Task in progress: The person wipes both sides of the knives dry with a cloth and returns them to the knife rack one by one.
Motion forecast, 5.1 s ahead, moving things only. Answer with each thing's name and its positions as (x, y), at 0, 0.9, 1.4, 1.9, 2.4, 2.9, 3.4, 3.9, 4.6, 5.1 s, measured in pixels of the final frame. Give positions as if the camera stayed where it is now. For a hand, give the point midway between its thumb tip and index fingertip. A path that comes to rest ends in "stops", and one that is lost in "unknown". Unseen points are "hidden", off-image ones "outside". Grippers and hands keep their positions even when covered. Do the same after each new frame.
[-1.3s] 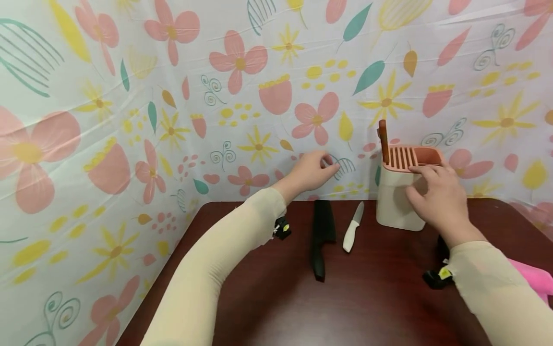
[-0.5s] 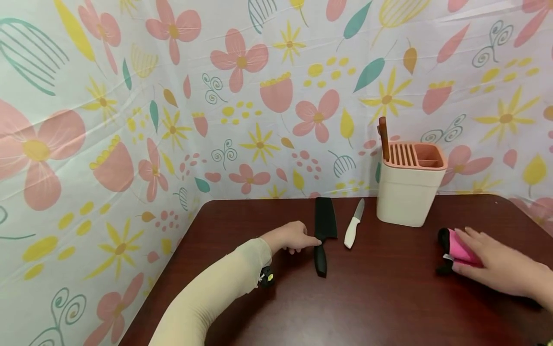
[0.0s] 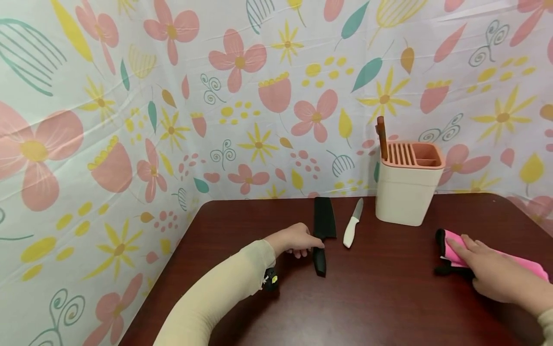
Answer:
black kitchen knife: (324, 231) (320, 230) (316, 228) (315, 230) (322, 223) (330, 233) (340, 242) (332, 239) (316, 227) (314, 223)
pink and black cloth: (486, 258) (476, 257) (449, 241) (412, 219) (362, 189) (328, 181) (331, 183) (319, 191) (301, 207) (303, 210)
left hand: (326, 249) (325, 244) (319, 232) (321, 235) (332, 236) (343, 246) (350, 255) (344, 249) (331, 233) (328, 230)

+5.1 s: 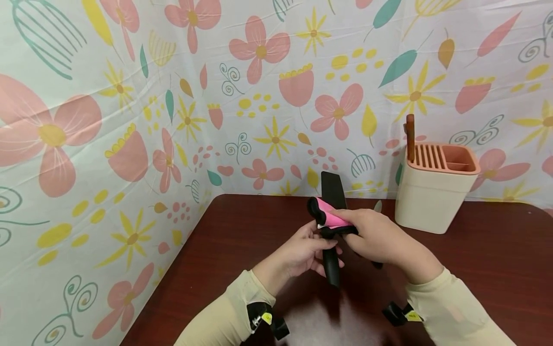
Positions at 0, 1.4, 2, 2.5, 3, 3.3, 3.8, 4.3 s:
black kitchen knife: (333, 226) (346, 235) (356, 247) (354, 245) (353, 245) (352, 244) (340, 235) (333, 229)
pink and black cloth: (337, 219) (374, 205) (367, 192) (365, 196) (364, 197) (364, 199) (351, 211) (340, 224)
left hand: (347, 233) (358, 248) (367, 259) (364, 257) (363, 255) (362, 254) (353, 243) (345, 238)
right hand: (346, 227) (381, 198) (377, 194) (376, 199) (378, 198) (377, 200) (363, 210) (355, 225)

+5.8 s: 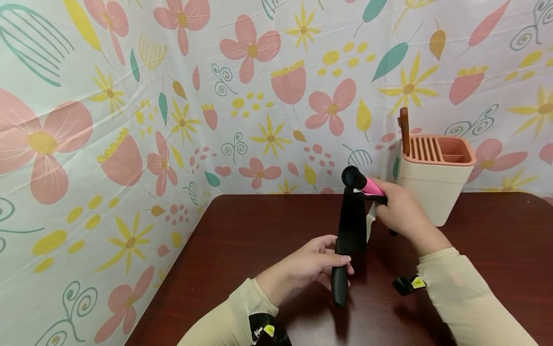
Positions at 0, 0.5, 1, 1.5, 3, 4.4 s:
black kitchen knife: (349, 241) (351, 246) (344, 239) (333, 232) (327, 224) (323, 215)
pink and black cloth: (369, 187) (364, 192) (352, 200) (338, 214) (339, 213) (329, 229)
left hand: (360, 255) (361, 257) (356, 250) (348, 240) (339, 228) (328, 227)
right hand: (382, 192) (376, 195) (366, 207) (348, 214) (348, 221) (342, 231)

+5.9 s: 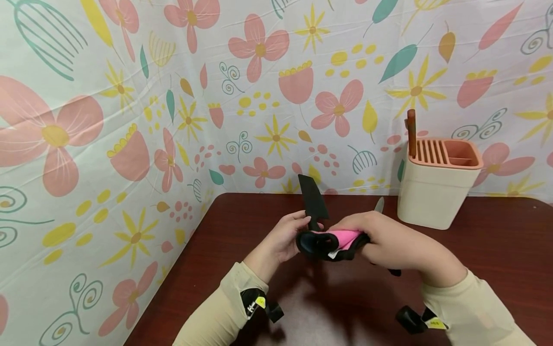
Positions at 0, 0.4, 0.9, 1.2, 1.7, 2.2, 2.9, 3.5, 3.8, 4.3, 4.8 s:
black kitchen knife: (317, 215) (323, 213) (329, 214) (330, 214) (327, 212) (324, 214) (319, 214) (321, 212) stops
pink and black cloth: (340, 241) (343, 214) (333, 221) (333, 222) (331, 226) (330, 236) (330, 253) (347, 231) (340, 216) (329, 219) (332, 221)
left hand: (325, 216) (333, 220) (339, 226) (337, 226) (332, 228) (330, 224) (326, 217) (330, 217) (334, 222) (328, 224) (329, 226)
right hand: (349, 241) (345, 217) (339, 224) (339, 225) (343, 228) (342, 237) (345, 255) (355, 233) (345, 220) (334, 228) (339, 230)

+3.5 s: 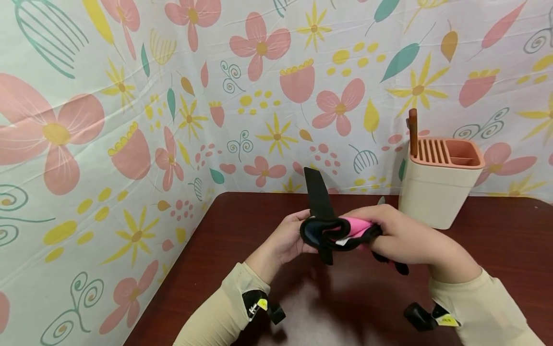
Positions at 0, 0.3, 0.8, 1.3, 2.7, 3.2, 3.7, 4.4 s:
black kitchen knife: (322, 211) (326, 211) (323, 212) (325, 211) (320, 215) (314, 212) (314, 209) (309, 204)
pink and black cloth: (348, 231) (341, 215) (330, 218) (333, 220) (328, 254) (332, 260) (340, 258) (343, 257)
left hand: (331, 216) (335, 221) (329, 223) (330, 226) (329, 222) (324, 219) (316, 215) (319, 215)
right hand: (357, 232) (347, 220) (335, 228) (340, 229) (348, 264) (352, 271) (350, 268) (351, 264)

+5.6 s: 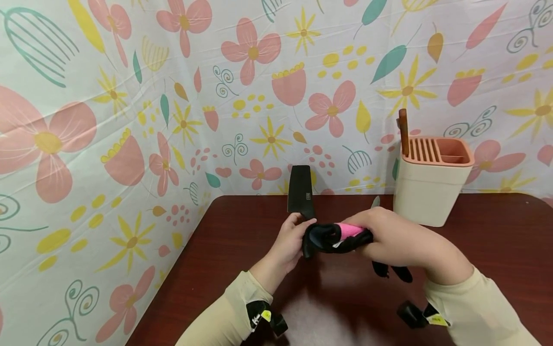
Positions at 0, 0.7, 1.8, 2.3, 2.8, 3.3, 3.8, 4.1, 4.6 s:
black kitchen knife: (302, 209) (333, 226) (344, 237) (335, 231) (330, 228) (328, 226) stops
pink and black cloth: (345, 235) (371, 184) (350, 198) (337, 207) (333, 219) (334, 223) (332, 220) stops
left hand: (322, 219) (355, 244) (364, 255) (357, 244) (354, 240) (353, 244) (350, 239) stops
right hand: (358, 243) (377, 186) (359, 203) (348, 217) (340, 225) (340, 230) (337, 230) (337, 231) (340, 223)

